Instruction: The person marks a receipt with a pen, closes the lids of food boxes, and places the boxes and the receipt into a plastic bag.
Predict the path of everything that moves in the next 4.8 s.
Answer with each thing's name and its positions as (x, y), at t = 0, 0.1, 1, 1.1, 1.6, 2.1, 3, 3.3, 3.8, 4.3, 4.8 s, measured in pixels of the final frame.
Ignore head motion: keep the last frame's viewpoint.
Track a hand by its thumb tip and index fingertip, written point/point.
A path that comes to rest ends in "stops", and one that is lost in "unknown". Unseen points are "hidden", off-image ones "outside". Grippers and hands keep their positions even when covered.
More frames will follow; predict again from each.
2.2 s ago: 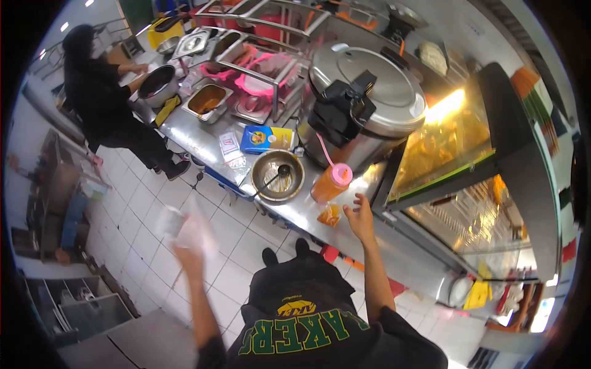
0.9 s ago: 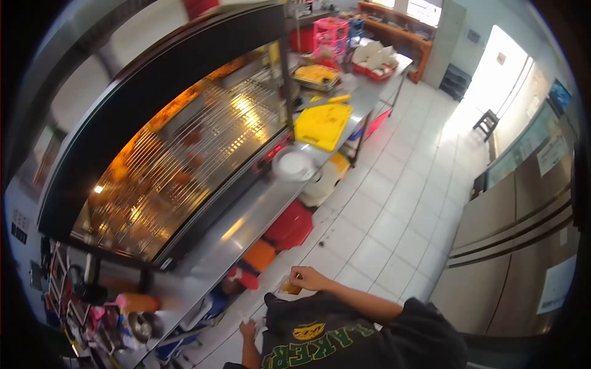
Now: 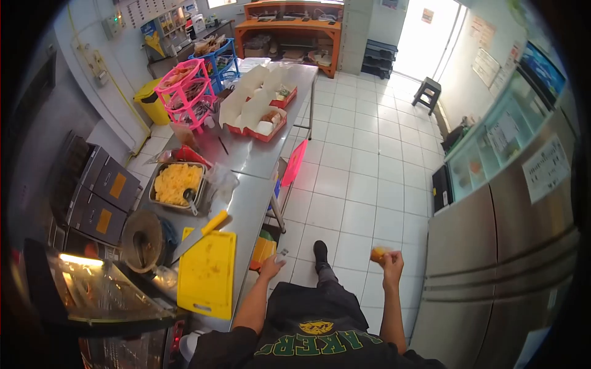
orange sauce packet: (379, 255) (374, 216) (258, 83) (248, 75) hidden hidden hidden hidden hidden hidden hidden
white paper receipt: (281, 256) (280, 244) (294, 228) (297, 226) (331, 181) (279, 151) (278, 149) (268, 150) stops
black pen: (223, 145) (223, 145) (223, 145) (223, 145) (223, 145) (223, 145) (223, 145) (223, 145) (223, 145) (243, 136) (265, 128)
chicken and rice takeaway box: (266, 125) (266, 125) (266, 125) (266, 125) (266, 125) (266, 125) (264, 134) (251, 154) (243, 148) stops
left hand: (285, 263)/(279, 257) (286, 251)/(279, 246) (302, 226)/(301, 233) (305, 218)/(305, 225) (326, 177)/(330, 181) (260, 148)/(261, 154) (271, 149)/(256, 152) (267, 162)/(254, 175) (266, 162)/(256, 177) (257, 154)/(247, 167) (241, 207)/(236, 216)
right hand: (385, 252)/(386, 254) (382, 212)/(382, 214) (261, 77)/(260, 79) (251, 69)/(251, 71) (251, 76)/(247, 82) (292, 99)/(291, 102) (274, 118)/(272, 122) (256, 136)/(254, 138) (210, 142)/(208, 146) (198, 121)/(192, 126) (266, 127)/(264, 134)

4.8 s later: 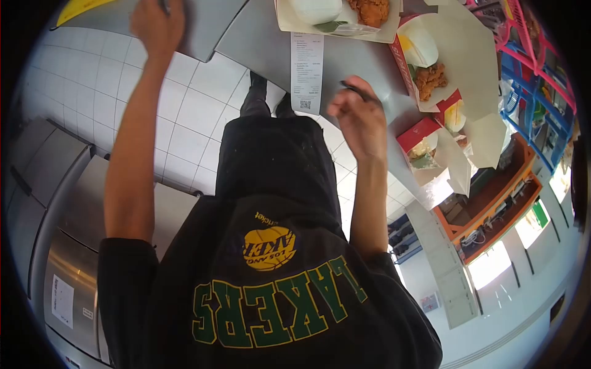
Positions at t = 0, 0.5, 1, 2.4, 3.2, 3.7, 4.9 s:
black pen: (358, 92) (340, 74) (331, 63) (351, 79) (338, 78) (333, 90) (339, 91)
right hand: (356, 96)/(345, 79) (311, 52)/(321, 43) (302, 50)/(308, 44) (319, 63)/(326, 61) (311, 63)/(319, 58) (321, 63)/(322, 54) (316, 76)/(321, 70)

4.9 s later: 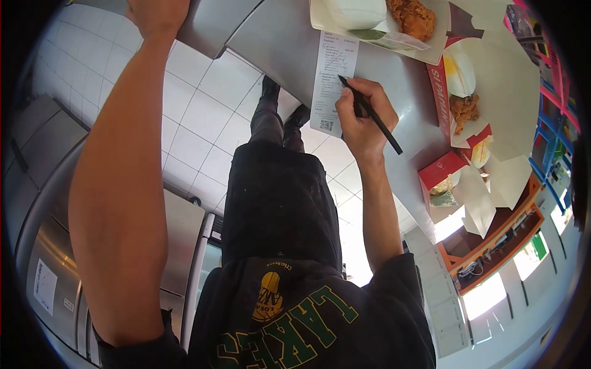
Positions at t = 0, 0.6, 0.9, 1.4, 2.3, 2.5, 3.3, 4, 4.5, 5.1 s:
black pen: (370, 114) (366, 126) (363, 124) (368, 129) (370, 133) (372, 134) (359, 127) (391, 77) stops
chicken and rice takeaway box: (444, 184) (444, 184) (444, 184) (444, 184) (444, 184) (444, 184) (444, 184) (444, 184) (444, 184) (447, 195)
left hand: outside outside outside outside outside outside outside outside outside/(120, 6) (452, 224)/(471, 198)
right hand: (344, 92)/(352, 86) (342, 102)/(350, 95) (341, 100)/(350, 93) (346, 103)/(355, 98) (344, 106)/(353, 103) (345, 108)/(353, 105) (332, 102)/(336, 98) (401, 121)/(406, 105) (350, 243)/(346, 229) (476, 235)/(486, 237)

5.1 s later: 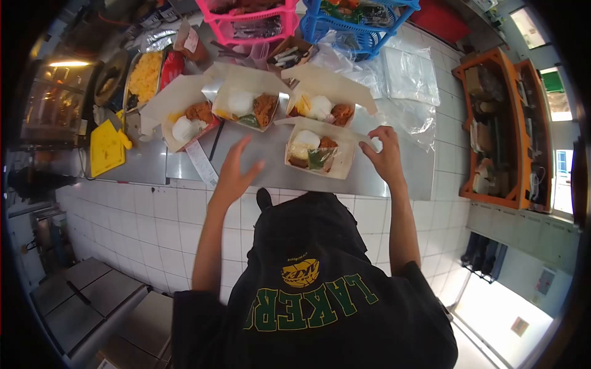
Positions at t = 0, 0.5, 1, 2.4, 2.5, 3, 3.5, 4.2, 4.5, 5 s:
chicken and rice takeaway box: (321, 109) (321, 109) (321, 109) (321, 109) (321, 109) (321, 109) (323, 112) (354, 149) (338, 169) (355, 132)
chicken and rice takeaway box: (319, 152) (324, 158) (323, 169) (341, 167) (341, 169) (338, 165) (345, 171) stops
left hand: (262, 160)/(253, 140) (304, 171)/(301, 150) (305, 193)/(297, 163) (318, 185)/(330, 156) (311, 183)/(329, 158) (314, 191)/(330, 178) (302, 115)/(289, 108) (320, 146)/(318, 140) (307, 168)/(304, 160) (312, 109)/(287, 86)
right hand: (370, 143)/(377, 131) (358, 165)/(363, 146) (357, 181)/(349, 159) (330, 187)/(330, 157) (335, 190)/(330, 163) (348, 191)/(335, 166) (344, 124)/(351, 114) (390, 156)/(394, 140) (372, 164)/(370, 156) (396, 129)/(416, 118)

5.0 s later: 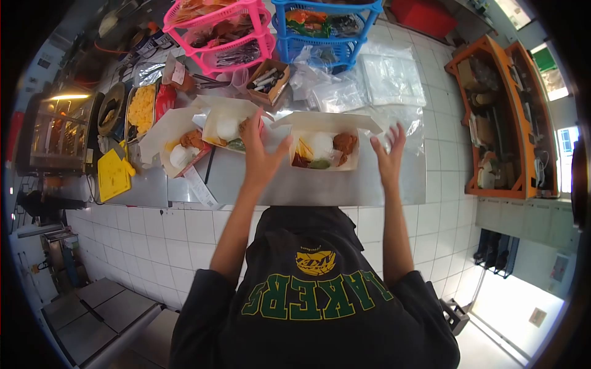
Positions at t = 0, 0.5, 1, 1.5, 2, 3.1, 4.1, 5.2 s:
left hand: (280, 132)/(256, 113) (299, 114)/(304, 110) (298, 116)/(305, 102) (298, 151)/(304, 130) (299, 162)/(300, 137) (294, 132)/(294, 129) (296, 136)/(299, 133) (321, 183)/(331, 151)
right hand: (372, 137)/(394, 123) (364, 121)/(364, 119) (374, 123)/(359, 113) (357, 158)/(357, 138) (364, 159)/(358, 145) (351, 141)/(353, 144) (354, 142)/(354, 147) (333, 181)/(334, 171)

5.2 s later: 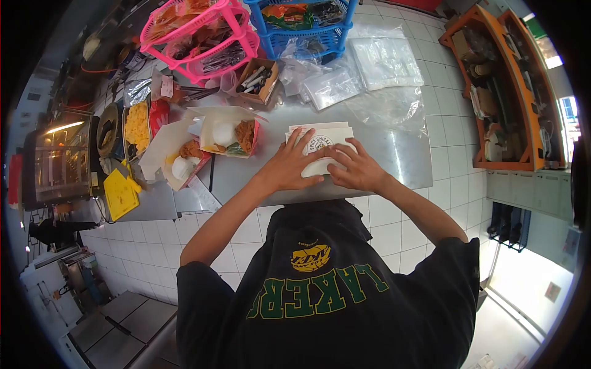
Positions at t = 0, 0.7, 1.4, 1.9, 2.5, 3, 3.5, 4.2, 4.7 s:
chicken and rice takeaway box: (229, 135) (229, 135) (229, 135) (229, 135) (229, 135) (235, 139) (272, 169) (272, 168) (257, 170)
chicken and rice takeaway box: (321, 151) (322, 150) (320, 153) (322, 140) (349, 118) stops
chicken and rice takeaway box: (319, 125) (319, 125) (319, 125) (322, 162) (335, 142) (313, 144) (313, 144) (313, 144) hidden
left hand: (322, 180)/(328, 147) (319, 172)/(330, 149) (301, 175)/(323, 161) (305, 163)/(297, 137) (319, 151)/(307, 128) (230, 187)/(235, 187) (249, 174)/(245, 166) (254, 184)/(253, 179) (221, 172)/(206, 163)
right hand: (334, 177)/(333, 167) (334, 173)/(330, 172) (334, 176)/(324, 150) (336, 166)/(331, 133) (356, 125)/(368, 93) (260, 138)/(262, 138) (310, 160)/(313, 156) (301, 151)/(304, 153) (274, 132)/(277, 117)

